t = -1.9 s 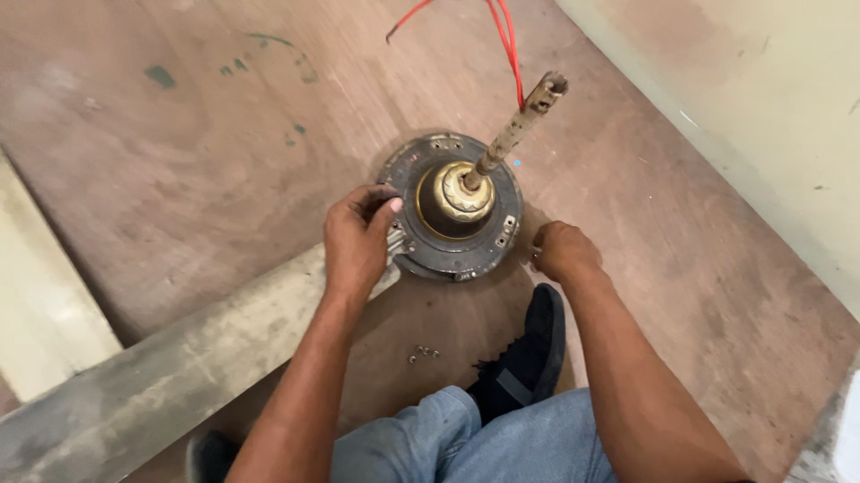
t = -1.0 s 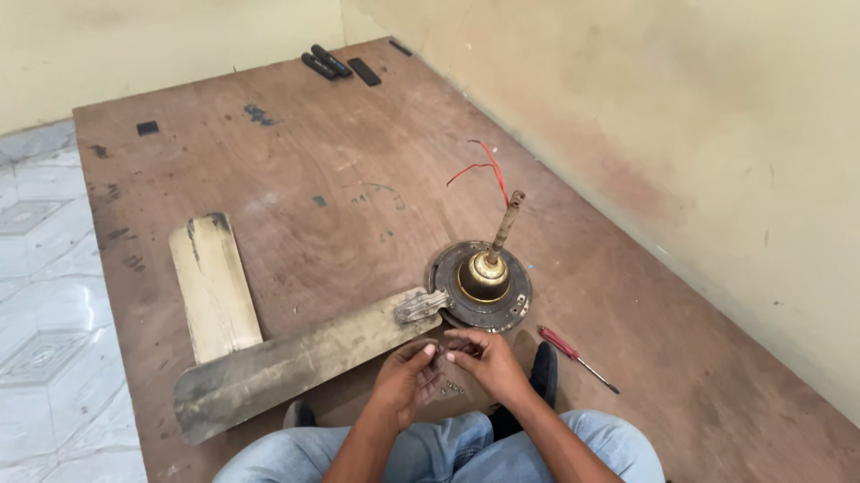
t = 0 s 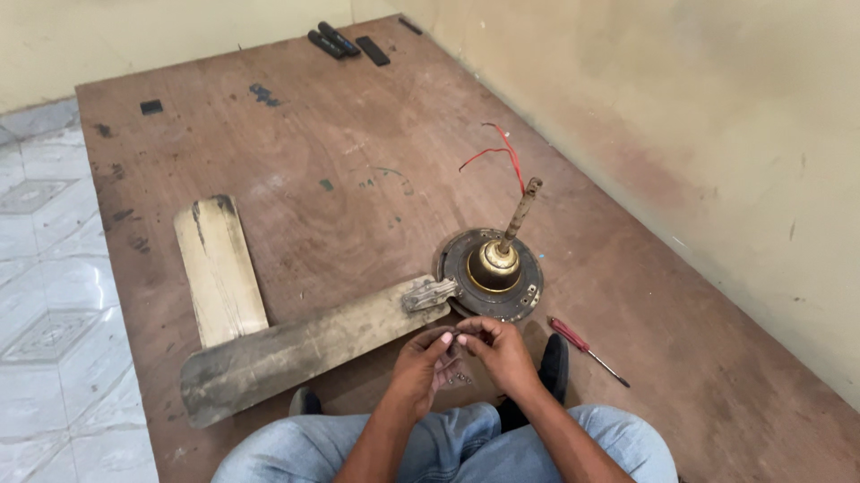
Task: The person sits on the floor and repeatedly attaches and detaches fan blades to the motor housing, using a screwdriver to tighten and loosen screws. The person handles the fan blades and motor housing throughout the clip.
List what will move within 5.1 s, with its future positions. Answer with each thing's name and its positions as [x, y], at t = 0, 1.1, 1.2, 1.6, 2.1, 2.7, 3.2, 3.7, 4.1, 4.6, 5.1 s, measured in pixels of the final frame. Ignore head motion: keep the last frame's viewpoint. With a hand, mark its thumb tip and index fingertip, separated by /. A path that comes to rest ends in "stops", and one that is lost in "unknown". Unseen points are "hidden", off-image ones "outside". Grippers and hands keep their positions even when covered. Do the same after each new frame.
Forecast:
left hand: [448, 338]/[450, 332] [451, 333]/[444, 329] [449, 332]/[449, 328] [448, 331]/[444, 327] [448, 331]/[447, 325] [449, 323]/[451, 316] stops
right hand: [461, 342]/[457, 331] [460, 340]/[456, 326] [460, 337]/[456, 325] [460, 339]/[459, 327] [461, 336]/[458, 326] [461, 328]/[460, 316] [460, 326]/[460, 316] [458, 328]/[455, 314] [460, 324]/[460, 316] [455, 330]/[455, 316] [454, 331]/[454, 312]

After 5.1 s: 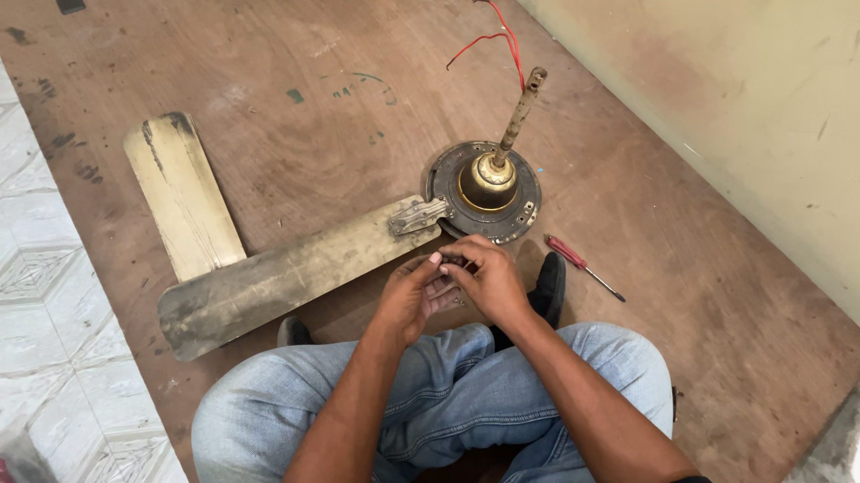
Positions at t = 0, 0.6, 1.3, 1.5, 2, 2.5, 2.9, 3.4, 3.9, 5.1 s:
small metal screw: [442, 260] [440, 258] [449, 253] [451, 258] [445, 258] [446, 257] [447, 260] [443, 260] [443, 259] [398, 240]
left hand: [436, 255]/[444, 261] [433, 252]/[444, 264] [441, 253]/[447, 249] [446, 258]/[447, 253] [439, 254]/[448, 260] [439, 254]/[446, 259] [442, 258]/[448, 261] [437, 254]/[452, 259] [437, 254]/[447, 260] [399, 242]/[402, 240]
right hand: [444, 268]/[443, 248] [443, 266]/[442, 252] [456, 253]/[461, 243] [454, 261]/[456, 250] [449, 263]/[449, 252] [453, 260]/[453, 249] [452, 263]/[451, 251] [447, 264]/[446, 253] [447, 265]/[445, 253] [452, 273]/[448, 265]

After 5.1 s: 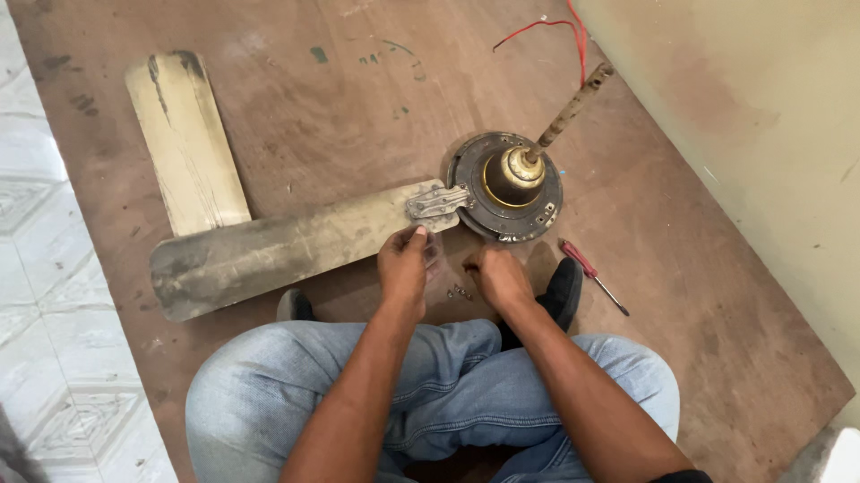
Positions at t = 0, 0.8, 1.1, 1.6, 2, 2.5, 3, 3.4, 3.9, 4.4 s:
small metal screw: [421, 229] [431, 233] [454, 246] [456, 255] [450, 253] [452, 240] [483, 251] [476, 250] [482, 250] [468, 249]
left hand: [422, 231]/[424, 229] [433, 235]/[434, 235] [455, 246]/[455, 250] [457, 253]/[453, 256] [452, 254]/[438, 258] [453, 242]/[457, 238] [480, 253]/[483, 248] [472, 248]/[479, 250] [477, 247]/[485, 251] [467, 251]/[470, 249]
right hand: [470, 270]/[466, 261] [468, 277]/[465, 265] [478, 209]/[482, 203] [467, 200]/[472, 197] [470, 194]/[476, 191] [487, 201]/[483, 201] [489, 251]/[483, 246] [483, 259]/[479, 241] [486, 255]/[483, 246] [512, 233]/[514, 223]

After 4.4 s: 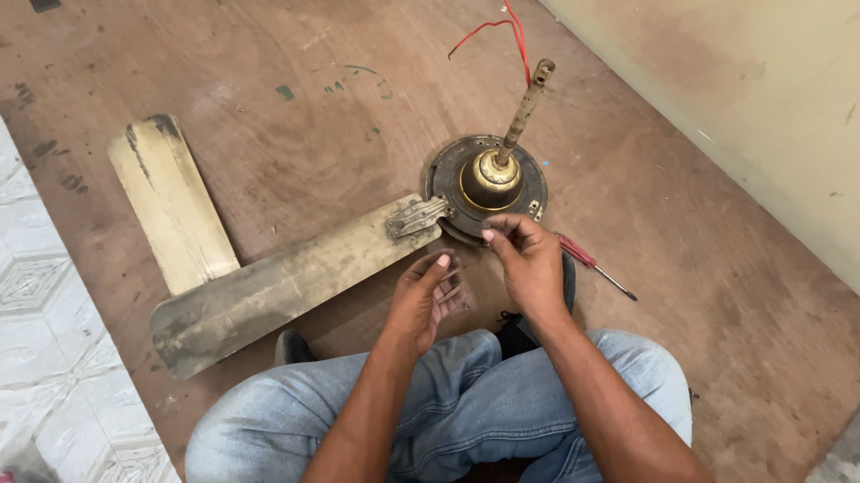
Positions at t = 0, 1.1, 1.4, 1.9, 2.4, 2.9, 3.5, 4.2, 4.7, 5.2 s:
small metal screw: [446, 255] [462, 151] [452, 152] [462, 169] [467, 172] [468, 170] [467, 171] [462, 180] [424, 283] [443, 301]
left hand: [444, 258]/[450, 254] [457, 150]/[461, 130] [450, 156]/[449, 132] [452, 171]/[463, 162] [457, 171]/[456, 169] [463, 171]/[469, 171] [458, 168]/[474, 180] [455, 176]/[463, 180] [427, 283]/[428, 278] [441, 308]/[445, 298]
right hand: [486, 233]/[487, 223] [467, 165]/[470, 151] [468, 178]/[467, 165] [471, 183]/[471, 164] [470, 184]/[469, 169] [474, 181]/[472, 162] [471, 180]/[470, 164] [469, 187]/[467, 171] [501, 278]/[498, 248] [494, 275]/[496, 248]

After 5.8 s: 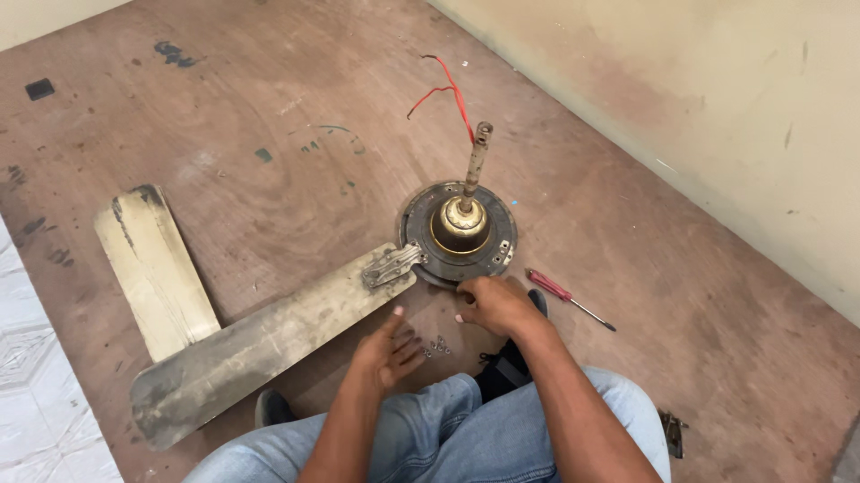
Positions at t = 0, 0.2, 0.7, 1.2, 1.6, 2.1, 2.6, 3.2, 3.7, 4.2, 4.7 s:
dirty cream fan blade with metal bracket: [271, 341] [271, 341] [269, 261] [239, 255] [244, 248] [230, 245] [273, 240] [250, 235] [256, 234] [255, 233] [225, 257]
left hand: [399, 314]/[406, 328] [344, 313]/[345, 312] [334, 281]/[325, 266] [316, 276]/[309, 261] [317, 271]/[309, 255] [313, 267]/[310, 252] [298, 266]/[312, 247] [312, 266]/[325, 255] [313, 263]/[325, 248] [313, 262]/[324, 251] [262, 288]/[297, 244]
right hand: [460, 320]/[460, 292] [460, 319]/[460, 293] [474, 243]/[460, 233] [464, 237]/[454, 222] [463, 233]/[451, 224] [464, 238]/[453, 219] [468, 242]/[458, 220] [466, 239]/[457, 224] [468, 239]/[457, 223] [467, 241]/[460, 224] [466, 246]/[458, 234]

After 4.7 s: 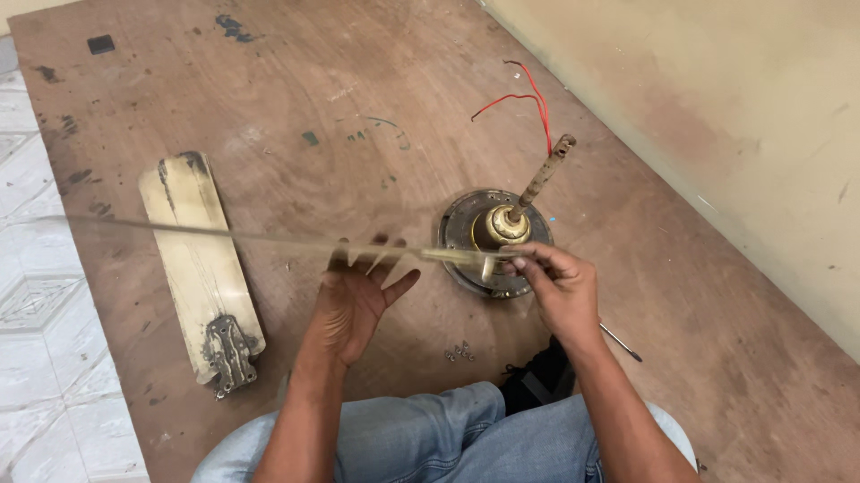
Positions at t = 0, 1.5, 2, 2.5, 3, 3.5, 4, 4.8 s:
dirty cream fan blade with metal bracket: [282, 240] [281, 238] [276, 237] [262, 253] [303, 233] [272, 236] [278, 234] [272, 224]
left hand: [328, 277]/[357, 237] [375, 266]/[380, 244] [375, 269]/[380, 243] [364, 260]/[358, 234] [373, 269]/[374, 239] [368, 266]/[369, 238] [370, 265]/[378, 241] [374, 256]/[383, 248]
right hand: [519, 260]/[513, 248] [511, 265]/[500, 249] [509, 264]/[498, 247] [503, 267]/[495, 252] [510, 262]/[505, 231] [494, 272]/[483, 256] stops

